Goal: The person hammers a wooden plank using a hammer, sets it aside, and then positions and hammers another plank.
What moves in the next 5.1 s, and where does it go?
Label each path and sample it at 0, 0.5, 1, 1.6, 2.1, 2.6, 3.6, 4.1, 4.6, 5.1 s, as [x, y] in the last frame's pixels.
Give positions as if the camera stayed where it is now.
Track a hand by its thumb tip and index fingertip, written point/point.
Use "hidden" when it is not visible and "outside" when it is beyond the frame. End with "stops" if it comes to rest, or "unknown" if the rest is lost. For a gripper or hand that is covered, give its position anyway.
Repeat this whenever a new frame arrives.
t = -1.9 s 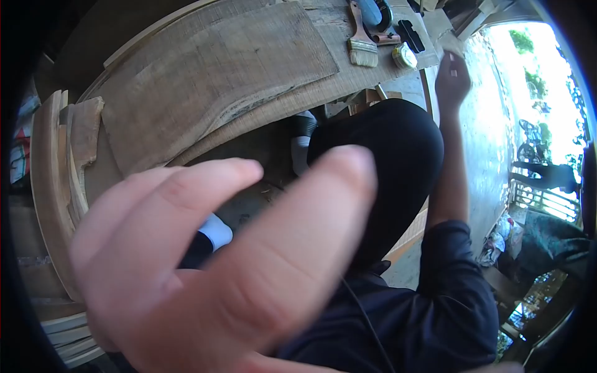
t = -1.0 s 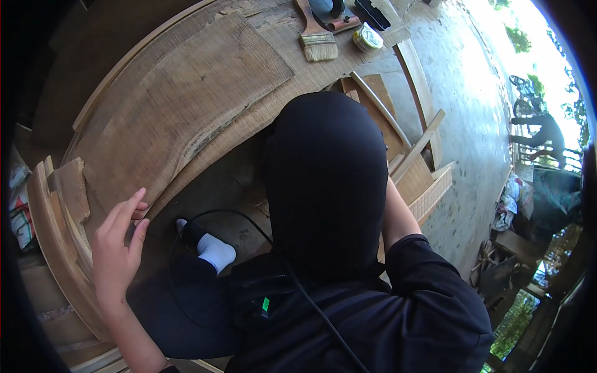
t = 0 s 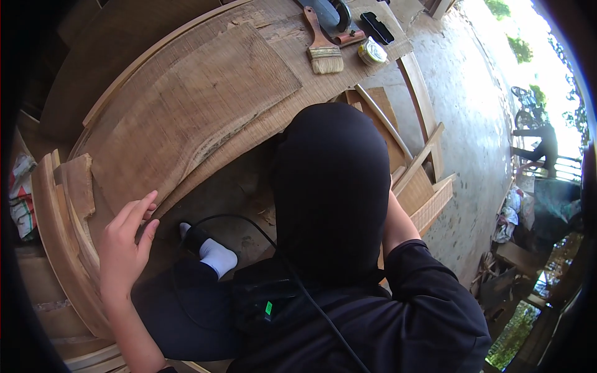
claw hammer with red and black handle: hidden hidden hidden [374, 174] [374, 172] [418, 104] [255, 19] [217, 44] [198, 38] [177, 58]
left hand: [152, 225]/[153, 191] [156, 224]/[157, 192] [163, 221]/[166, 191] unknown
right hand: [373, 168]/[373, 169] [372, 168]/[373, 171] [370, 167]/[370, 174] [380, 162]/[376, 169] [373, 163]/[374, 170] [413, 101]/[408, 99] [243, 29]/[253, 33] [214, 53]/[231, 45] [194, 55]/[214, 48] [175, 73]/[194, 60]

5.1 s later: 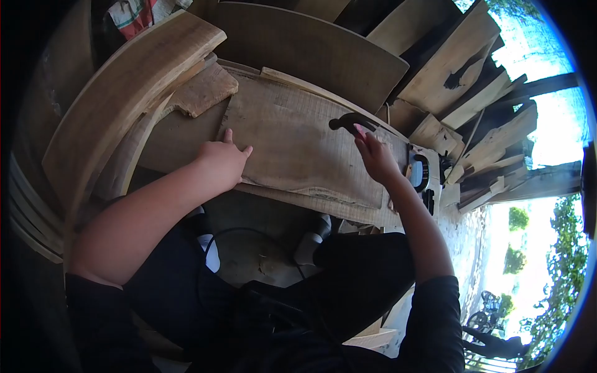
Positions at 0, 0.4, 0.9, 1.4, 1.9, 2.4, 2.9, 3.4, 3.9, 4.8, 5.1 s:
claw hammer with red and black handle: [362, 134] [348, 132] [339, 128] [323, 120] [314, 117] [301, 108] [292, 113] [278, 109] [263, 111] [261, 151] [266, 162]
left hand: [236, 182]/[247, 149] [235, 190]/[244, 156] [241, 241]/[234, 222] [246, 241]/[235, 226] [246, 245]/[234, 232] [247, 243]/[235, 229] [266, 162]/[265, 150] [221, 171]/[224, 114] [206, 168]/[224, 113] stops
right hand: [356, 141]/[363, 144] [348, 135]/[355, 140] [337, 135]/[345, 139] [322, 128]/[331, 133] [314, 125]/[324, 131] [300, 116]/[308, 125] [291, 123]/[302, 127] [282, 122]/[288, 121] [270, 122]/[277, 118] [270, 162]/[274, 154] [277, 172]/[280, 164]

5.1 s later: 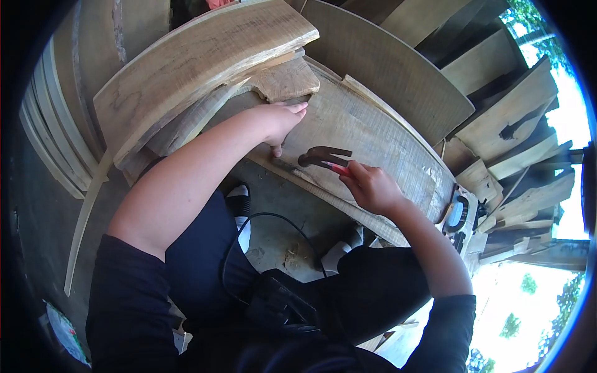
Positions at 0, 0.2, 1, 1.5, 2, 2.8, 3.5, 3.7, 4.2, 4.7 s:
claw hammer with red and black handle: [336, 167] [344, 170] [372, 196] [385, 208] [401, 221] [420, 230] [436, 243] [439, 244] [443, 232] [449, 209]
left hand: [272, 154]/[303, 109] [271, 154]/[303, 107] [271, 153]/[301, 110] [273, 153]/[302, 110] [272, 153]/[302, 109] [271, 144]/[304, 108] [270, 147]/[302, 109] [269, 144]/[301, 108] [274, 139]/[302, 110] [277, 136]/[304, 112]
right hand: [344, 180]/[348, 173] [352, 184]/[356, 177] [376, 210]/[381, 204] [390, 219]/[397, 215] [402, 231]/[407, 228] [418, 240]/[423, 238] [432, 253]/[435, 254] [436, 253]/[439, 253] [438, 241]/[440, 242] [442, 218]/[443, 219]

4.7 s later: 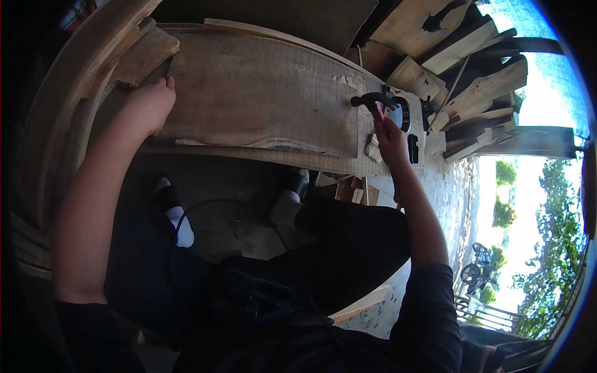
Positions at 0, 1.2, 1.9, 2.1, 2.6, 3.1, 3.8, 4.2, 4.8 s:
claw hammer with red and black handle: [382, 112] [367, 144] [364, 110] [362, 103] [355, 104] [344, 136] [332, 105] [325, 85] [315, 104]
left hand: [147, 116]/[167, 77] [168, 132]/[165, 84] [169, 132]/[165, 86] [169, 133]/[166, 86] [165, 134]/[164, 87] [166, 135]/[163, 87] [167, 136]/[164, 87] [166, 139]/[164, 87] [163, 141]/[164, 88]
right hand: [376, 124]/[379, 125] [368, 155]/[373, 154] [361, 124]/[362, 121] [358, 115]/[358, 114] [353, 119]/[354, 116] [344, 147]/[354, 146] [334, 120]/[338, 119] [324, 100]/[328, 95] [317, 118]/[326, 120]

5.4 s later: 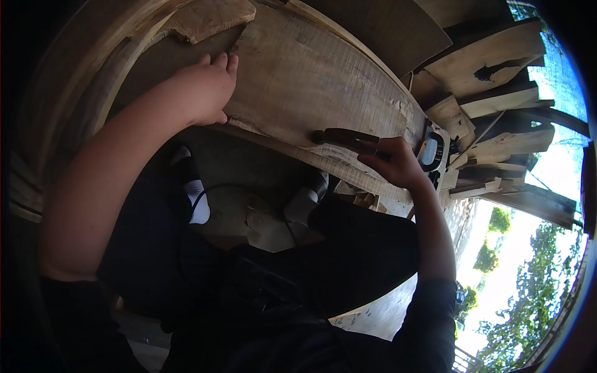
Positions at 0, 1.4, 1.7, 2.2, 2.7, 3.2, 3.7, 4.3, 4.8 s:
claw hammer with red and black handle: [360, 146] [348, 125] [332, 132] [335, 100] [338, 72] [323, 74] [304, 106] [301, 72] [295, 47]
left hand: [215, 117]/[232, 56] [216, 118]/[230, 57] [217, 119]/[231, 57] [212, 107]/[226, 60] [182, 93]/[195, 91] [179, 100]/[189, 90] [181, 102]/[190, 89] [179, 106]/[189, 95] [179, 97]/[186, 90]
right hand: [361, 157]/[368, 155] [349, 139]/[359, 138] [336, 146]/[340, 137] [336, 118]/[344, 120] [333, 87]/[338, 80] [322, 91]/[327, 88] [306, 120]/[303, 105] [301, 86]/[304, 81] [292, 61]/[299, 58]

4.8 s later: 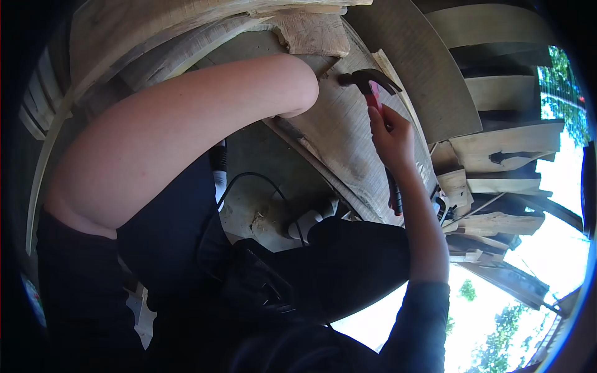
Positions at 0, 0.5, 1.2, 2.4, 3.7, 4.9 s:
claw hammer with red and black handle: [375, 100] [364, 98] [341, 138] [372, 198] [400, 224] [411, 244]
left hand: [265, 96]/[270, 92] [262, 98]/[263, 95] [255, 78]/[259, 86] [309, 124]/[331, 87] [316, 131]/[331, 88] [311, 131]/[332, 87]
right hand: [370, 111]/[372, 108] [362, 110]/[364, 107] [343, 154]/[344, 147] [376, 211]/[378, 208] [396, 236]/[399, 234] [403, 251]/[405, 249]

